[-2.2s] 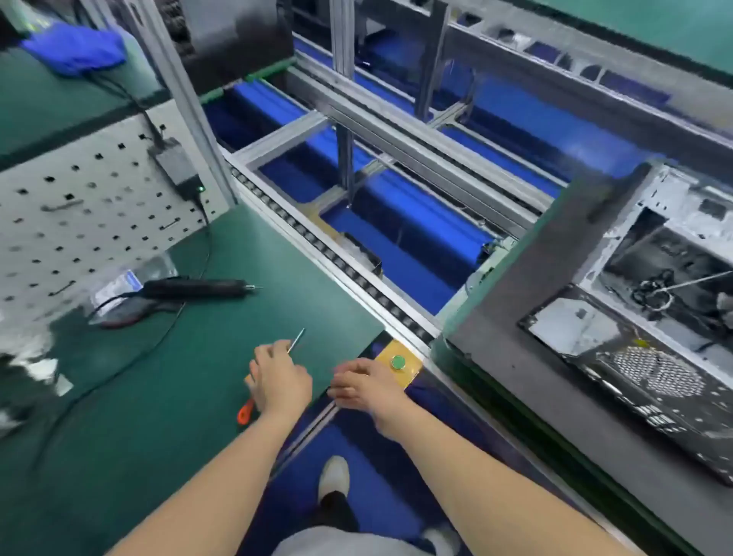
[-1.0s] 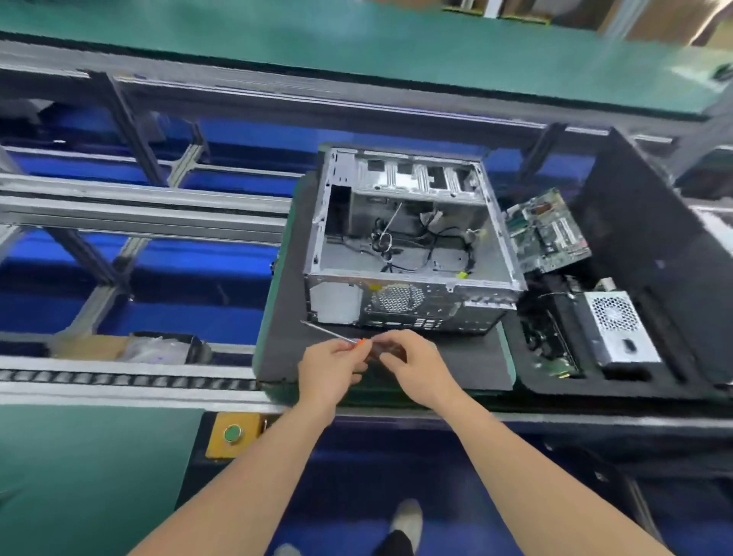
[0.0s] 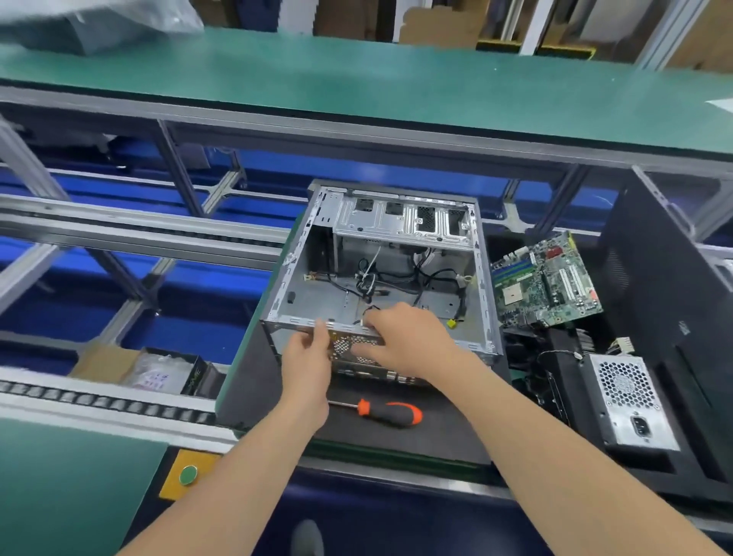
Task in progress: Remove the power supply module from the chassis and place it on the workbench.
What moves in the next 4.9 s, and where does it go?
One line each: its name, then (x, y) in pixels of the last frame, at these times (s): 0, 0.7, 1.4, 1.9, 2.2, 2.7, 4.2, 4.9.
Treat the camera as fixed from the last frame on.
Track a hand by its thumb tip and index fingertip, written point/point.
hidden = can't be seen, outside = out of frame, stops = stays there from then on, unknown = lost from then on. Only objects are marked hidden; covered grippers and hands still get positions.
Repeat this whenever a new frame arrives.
open metal computer chassis: (384, 275) (395, 256) (401, 187) (438, 193) (445, 208) (435, 192) (396, 163) (396, 163)
left hand: (317, 318)/(326, 335) (309, 198)/(328, 205) (425, 214)/(374, 141) (402, 202)/(401, 116) (406, 172)/(398, 95) (343, 168)/(324, 121) (427, 216)/(428, 216) (583, 380)/(594, 376)
right hand: (350, 348)/(376, 333) (358, 198)/(400, 205) (380, 72)/(392, 96) (432, 62)/(431, 74) (481, 57)/(482, 70) (438, 70)/(449, 76) (448, 173)/(443, 171) (611, 367)/(611, 358)

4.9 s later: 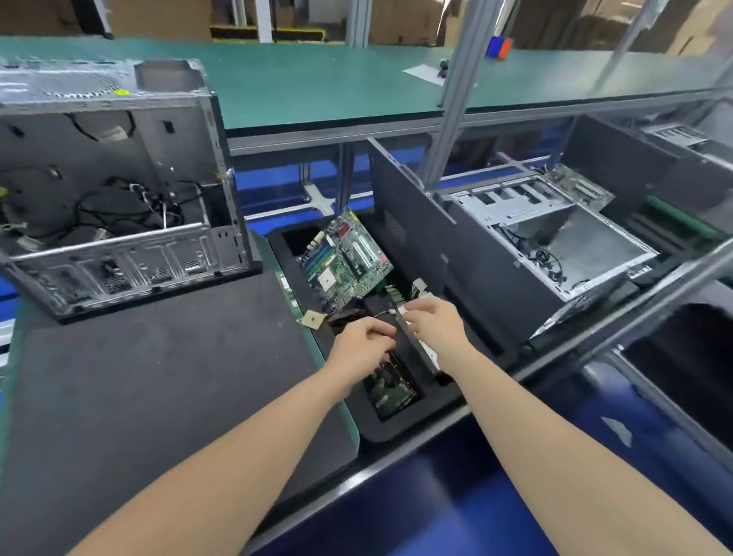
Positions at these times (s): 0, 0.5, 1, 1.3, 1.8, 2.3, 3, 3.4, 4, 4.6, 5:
grey power supply module: (421, 338) (430, 319) (431, 315) (431, 307) (317, 294) (211, 331) (190, 377) (193, 372) (173, 399) (156, 393) (173, 378)
left hand: (391, 342)/(397, 334) (414, 344)/(418, 318) (421, 336)/(407, 313) (400, 306)/(391, 307) (263, 283)/(298, 288) (151, 365)/(135, 393) (154, 426)/(148, 383) (158, 408)/(144, 379) (138, 383)/(145, 367) (100, 370)/(138, 377) (124, 372)/(126, 370)
right hand: (408, 317)/(405, 310) (419, 350)/(453, 313) (421, 350)/(454, 314) (429, 324)/(464, 285) (339, 292)/(352, 286) (236, 327)/(245, 327) (217, 368)/(235, 375) (221, 349)/(242, 326) (194, 433)/(227, 364) (185, 397)/(190, 343) (196, 343)/(207, 369)

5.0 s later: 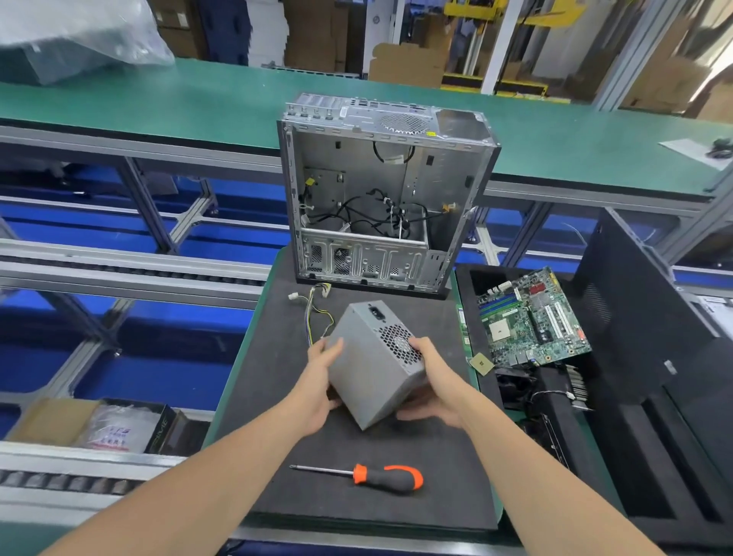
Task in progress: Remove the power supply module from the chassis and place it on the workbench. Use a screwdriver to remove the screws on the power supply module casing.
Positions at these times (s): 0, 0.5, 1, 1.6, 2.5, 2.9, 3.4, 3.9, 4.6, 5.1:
orange and black screwdriver: (365, 475) (365, 475) (365, 475) (364, 472) (352, 396) (376, 308) (361, 273) (356, 281) stops
grey power supply module: (373, 363) (389, 355) (382, 369) (372, 368) stops
left hand: (344, 341)/(339, 339) (355, 362)/(343, 347) (350, 350)/(348, 335) (320, 428)/(320, 443) (338, 418)/(336, 426) (340, 364)/(351, 365) (324, 314)/(342, 310) (322, 321)/(341, 312) (326, 325)/(340, 316) (323, 325)/(339, 320)
right hand: (402, 344)/(393, 368) (416, 342)/(430, 373) (407, 371)/(421, 402) (394, 497)/(427, 472) (389, 407)/(395, 397) (395, 289)/(404, 295) (344, 250)/(363, 247) (342, 254)/(360, 253) stops

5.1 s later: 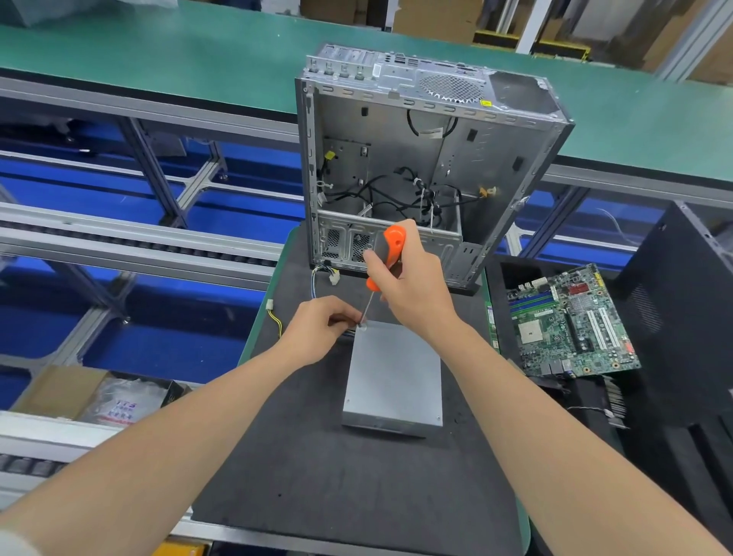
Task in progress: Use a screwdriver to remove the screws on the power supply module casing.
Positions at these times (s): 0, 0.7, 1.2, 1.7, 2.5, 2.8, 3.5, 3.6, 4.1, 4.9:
orange and black screwdriver: (376, 277) (365, 279) (365, 285) (367, 284) (363, 286) (363, 286) (366, 282) (366, 282) (363, 287) (364, 281)
left hand: (340, 324)/(358, 320) (361, 323)/(369, 320) (354, 320)/(367, 314) (359, 315)/(373, 317) stops
right hand: (366, 252)/(387, 251) (360, 276)/(364, 253) (356, 269)/(356, 262) (371, 278)/(355, 277) (354, 242)/(368, 238) (359, 260)/(365, 258) (364, 261)/(369, 257) (361, 260)/(369, 256) (350, 258)/(363, 258) (351, 254)/(363, 250)

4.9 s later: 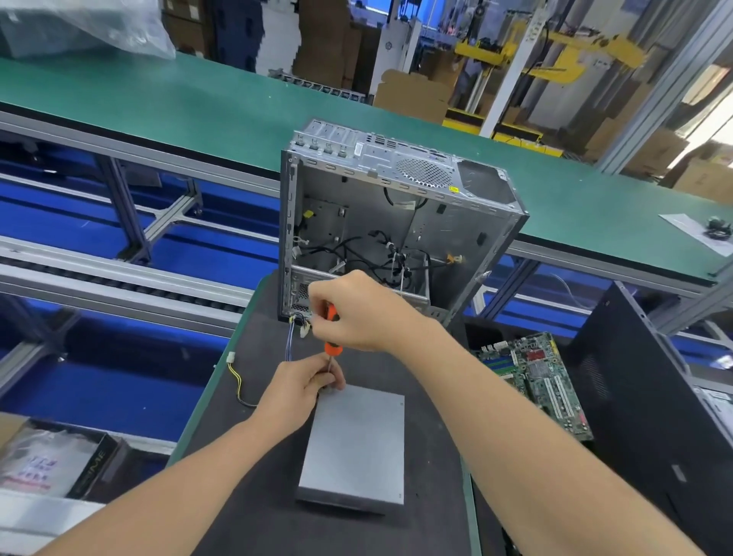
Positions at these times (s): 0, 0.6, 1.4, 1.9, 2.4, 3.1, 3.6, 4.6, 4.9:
left hand: (322, 375)/(337, 386) (345, 350)/(354, 333) (337, 353)/(350, 341) (337, 353)/(348, 340) (334, 355)/(347, 352) (332, 352)/(344, 350) (334, 354)/(346, 345) (337, 352)/(346, 348) (337, 351)/(349, 341)
right hand: (321, 319)/(333, 316) (342, 336)/(338, 322) (337, 341)/(331, 322) (324, 328)/(337, 315) (307, 301)/(350, 309) (312, 304)/(352, 307) (332, 343)/(324, 325) (319, 309)/(348, 304) (337, 339)/(331, 324)

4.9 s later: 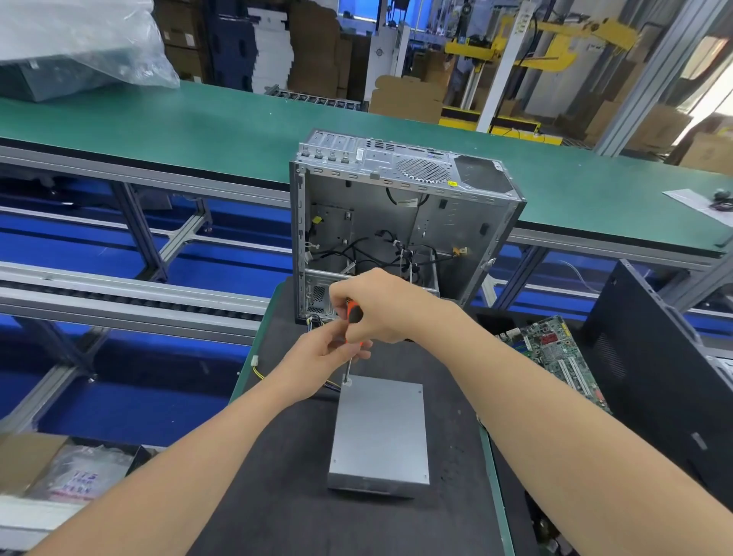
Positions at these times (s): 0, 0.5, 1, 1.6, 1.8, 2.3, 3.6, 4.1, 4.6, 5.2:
left hand: (355, 344)/(365, 334) (356, 346)/(365, 342) (355, 346)/(365, 338) (356, 348)/(366, 336) (357, 348)/(366, 340) (354, 344)/(365, 331) (355, 344)/(364, 341) (354, 342)/(362, 345) (343, 385)/(344, 380) (331, 369)/(332, 373)
right hand: (354, 331)/(348, 318) (331, 303)/(362, 305) (353, 337)/(343, 323) (361, 333)/(345, 323) (349, 331)/(341, 322) (356, 333)/(345, 325) (332, 312)/(356, 310) (317, 312)/(352, 300) (350, 331)/(342, 317) (362, 324)/(363, 307)

